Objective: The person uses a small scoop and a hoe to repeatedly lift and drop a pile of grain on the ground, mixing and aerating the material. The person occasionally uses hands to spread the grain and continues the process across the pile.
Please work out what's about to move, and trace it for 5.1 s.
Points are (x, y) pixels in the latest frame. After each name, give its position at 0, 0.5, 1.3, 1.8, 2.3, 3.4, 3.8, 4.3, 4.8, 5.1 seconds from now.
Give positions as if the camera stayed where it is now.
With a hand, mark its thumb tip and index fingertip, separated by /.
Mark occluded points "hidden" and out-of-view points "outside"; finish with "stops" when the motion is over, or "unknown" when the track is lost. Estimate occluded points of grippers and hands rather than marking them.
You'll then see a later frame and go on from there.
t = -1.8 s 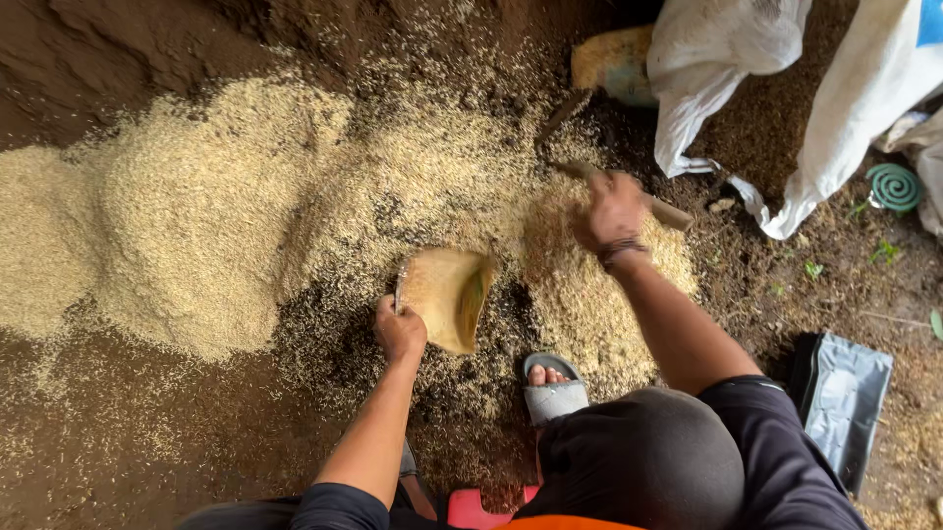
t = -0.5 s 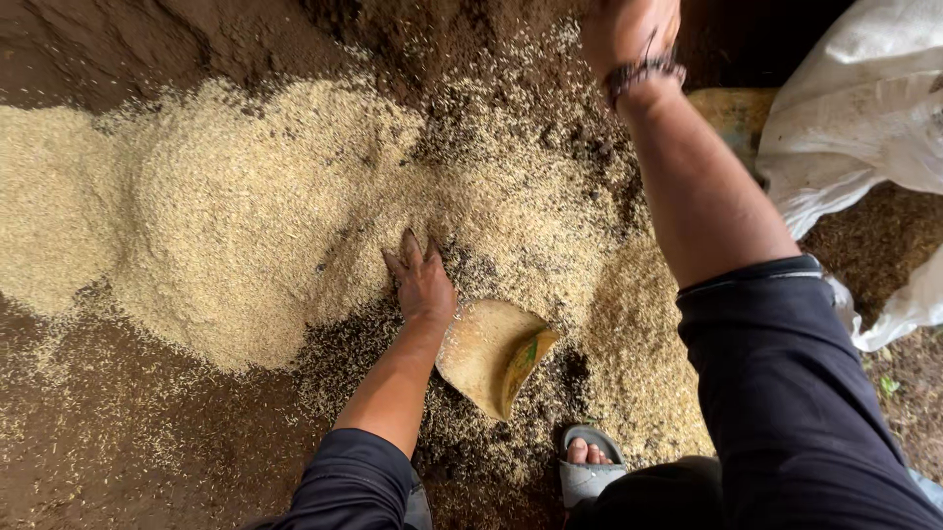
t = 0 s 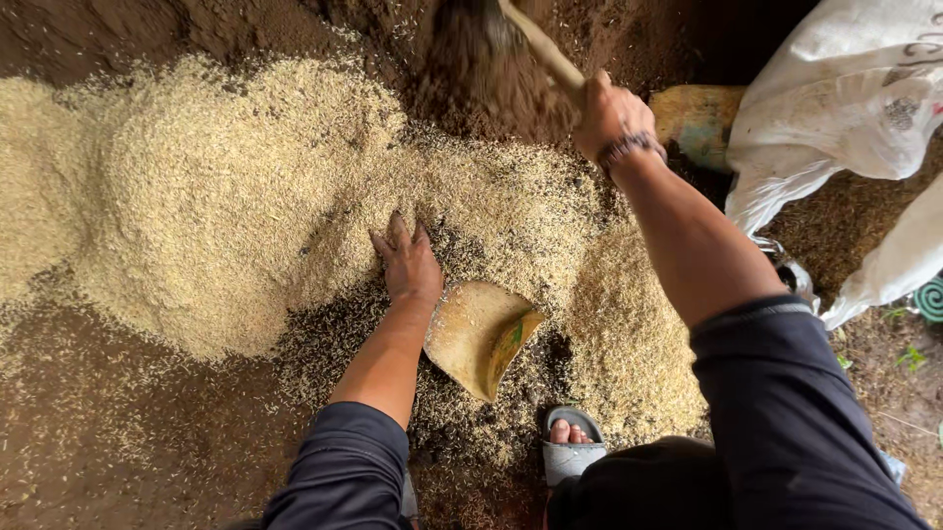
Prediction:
small wooden-handled hoe: (536, 41) outside (485, 105) (555, 158) (631, 252) (521, 153) (627, 240) (722, 362) (914, 452) (753, 434)
left hand: (410, 268)/(416, 217) (407, 267)/(422, 223) (412, 270)/(423, 223) (415, 281)/(432, 235) (426, 274)/(442, 232) (413, 283)/(430, 240) (432, 275)/(446, 232) (503, 305)/(493, 256) (570, 347)/(550, 287) (603, 409)/(583, 351)
right hand: (591, 113)/(600, 96) (615, 4)/outside (543, 132)/(545, 119) (608, 194)/(572, 157) (697, 302)/(687, 277) (561, 175)/(565, 167) (670, 279)/(672, 255) (772, 423)/(771, 409) (835, 514)/(847, 517) outside/(752, 529)

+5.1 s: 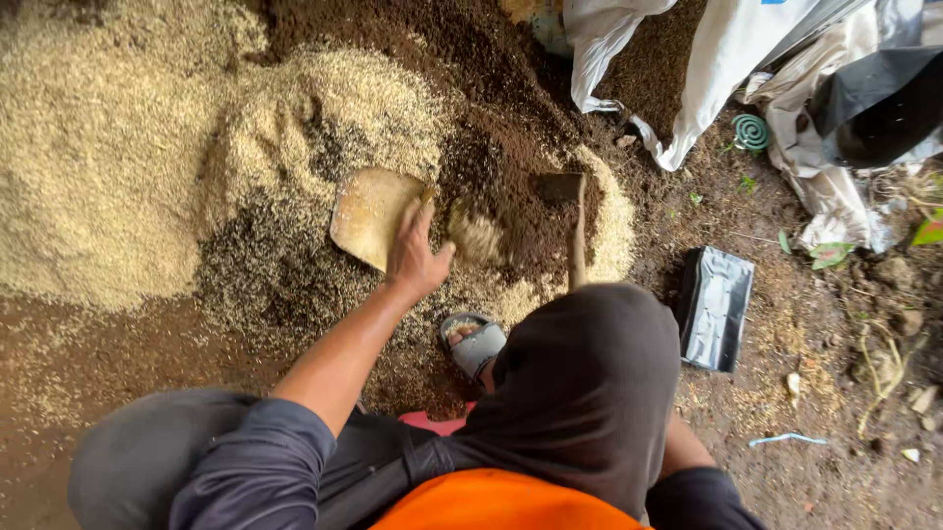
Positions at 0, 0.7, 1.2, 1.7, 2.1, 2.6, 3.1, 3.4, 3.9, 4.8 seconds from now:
small wooden-handled hoe: (578, 233) (624, 172) (563, 207) (544, 248) (660, 213) (592, 225) (590, 227) (655, 252) (618, 217) (622, 226)
left hand: (450, 242)/(422, 197) (493, 219)/(448, 216) (474, 203)/(431, 238) (494, 215)/(452, 236) (506, 214)/(464, 214) (555, 183)/(530, 196) (486, 229)/(442, 261) (490, 227)/(465, 253) (486, 231)/(473, 246) (468, 237)/(433, 234)
right hand: (582, 307)/(589, 308) (594, 227)/(607, 215) (555, 262)/(561, 255) (525, 286)/(527, 287) (599, 262)/(607, 257) (573, 271)/(577, 261) (570, 278)/(575, 274) (601, 280)/(599, 278) (581, 265)/(585, 265) (580, 273)/(589, 272)

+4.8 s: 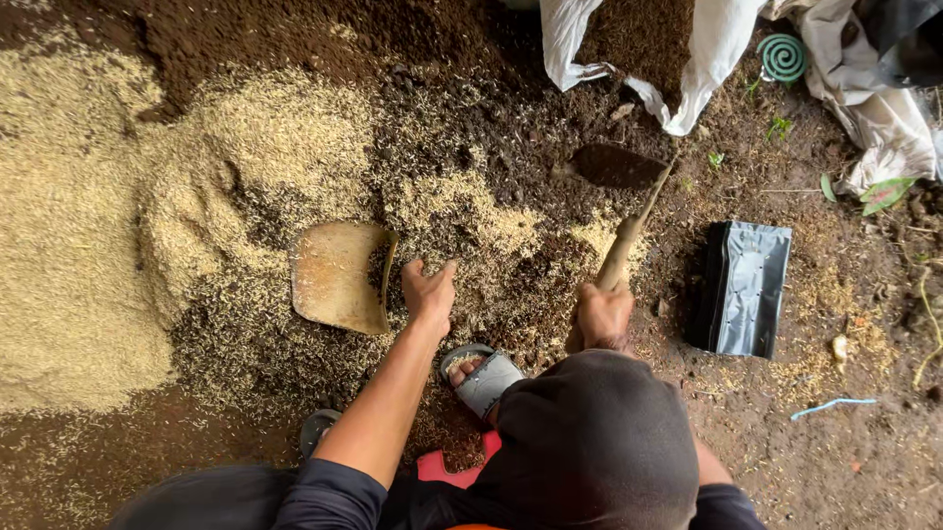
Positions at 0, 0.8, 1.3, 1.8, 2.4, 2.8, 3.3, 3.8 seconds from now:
small wooden-handled hoe: (631, 228) (623, 197) (647, 207) (624, 225) (645, 234) (652, 226) (639, 240) (821, 229)
left hand: (456, 268)/(419, 264) (452, 277)/(417, 274) stops
right hand: (586, 287)/(596, 284) (579, 271)/(590, 263) (592, 261)/(602, 259) (589, 267)/(592, 272) (598, 271)/(599, 274) (603, 273)/(609, 274) (615, 273)/(618, 275) (764, 244)/(758, 245)

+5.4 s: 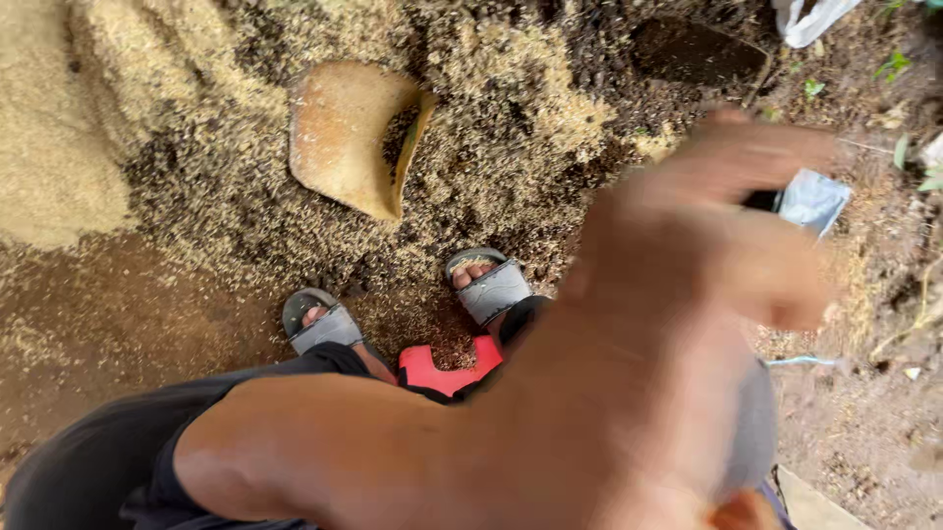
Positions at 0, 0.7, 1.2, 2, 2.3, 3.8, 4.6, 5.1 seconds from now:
small wooden-handled hoe: (744, 91) (735, 110) (608, 164) outside (615, 89) (626, 137) (658, 60) (602, 107)
right hand: (640, 179)/(650, 169) (642, 191)/(650, 188) (583, 205)/(590, 199) (616, 14)/(618, 15) (597, 141)/(598, 137) (604, 183)/(611, 174) (661, 142)/(666, 134) (579, 167)/(582, 163)

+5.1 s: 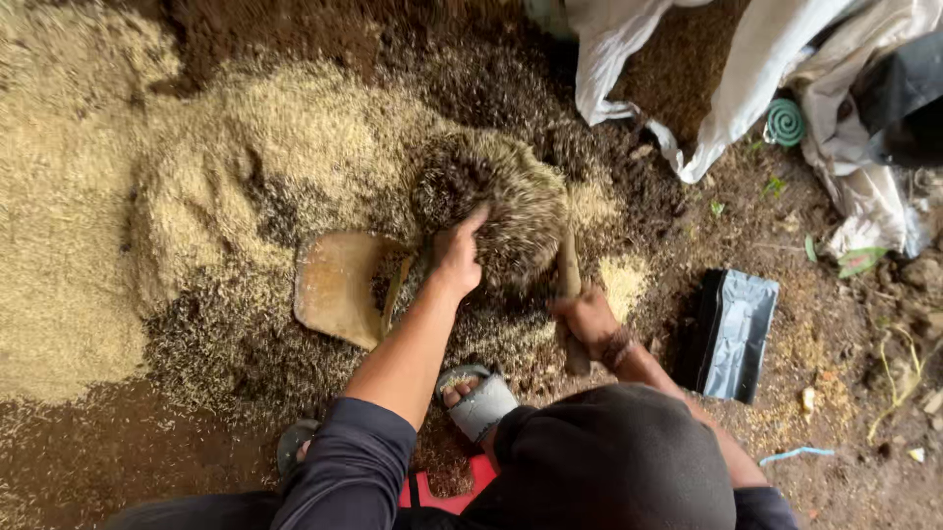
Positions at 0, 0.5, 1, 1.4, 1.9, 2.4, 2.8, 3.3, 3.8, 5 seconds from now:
yellow plastic scoop: (351, 287) (351, 287) (351, 287) (351, 287) (351, 287) (351, 287) (351, 287) (340, 281) (350, 270) (2, 140)
small wooden-handled hoe: (567, 258) (503, 152) (716, 279) (619, 317) (709, 307) (617, 324) (696, 249) (630, 275) (595, 284) (595, 284)
left hand: (489, 204)/(472, 223) (474, 266)/(453, 263) (490, 297)/(433, 312) (531, 276)/(499, 292) (529, 272)/(485, 281) (546, 272)/(518, 285) (534, 227)/(503, 245) (385, 265)/(315, 246) (294, 301)/(292, 296) outside
right hand: (555, 303)/(557, 298) (549, 224)/(550, 200) (649, 327)/(654, 325) (587, 350)/(588, 351) (649, 365)/(661, 358) (589, 374)/(594, 364) (662, 328)/(675, 321) (633, 337)/(647, 334) (433, 318)/(451, 294) (22, 146)/outside

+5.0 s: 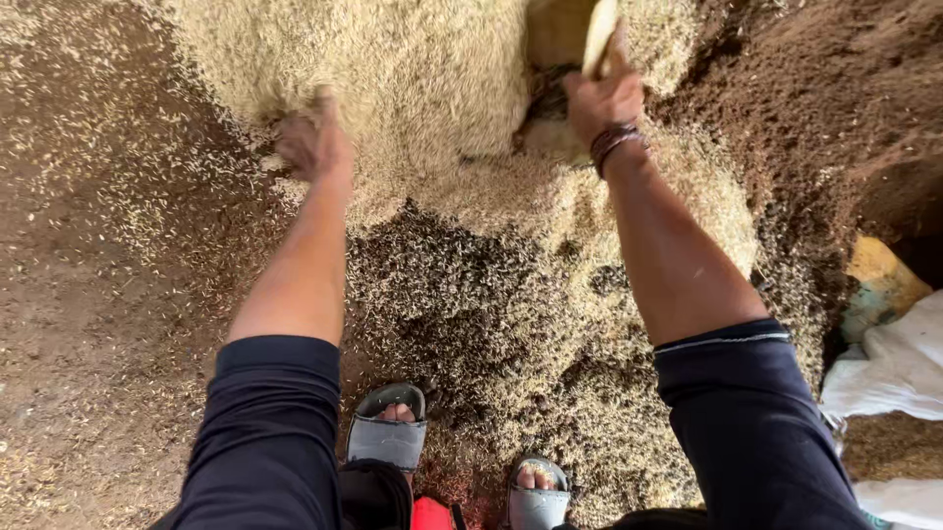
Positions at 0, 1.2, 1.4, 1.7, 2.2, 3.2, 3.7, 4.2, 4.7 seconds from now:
yellow plastic scoop: (572, 52) (930, 366) outside outside outside outside outside outside outside
left hand: (326, 85)/(304, 108) (872, 315)/(798, 277) (870, 396)/(805, 385) (852, 478)/(798, 457) (748, 444)/(725, 396) (839, 471)/(755, 403) (686, 419)/(631, 376) (748, 427)/(673, 396) (799, 443)/(724, 384)
right hand: (585, 75)/(629, 20) (900, 371)/(910, 348) outside outside outside (834, 528)/outside outside (750, 511)/(758, 511) outside

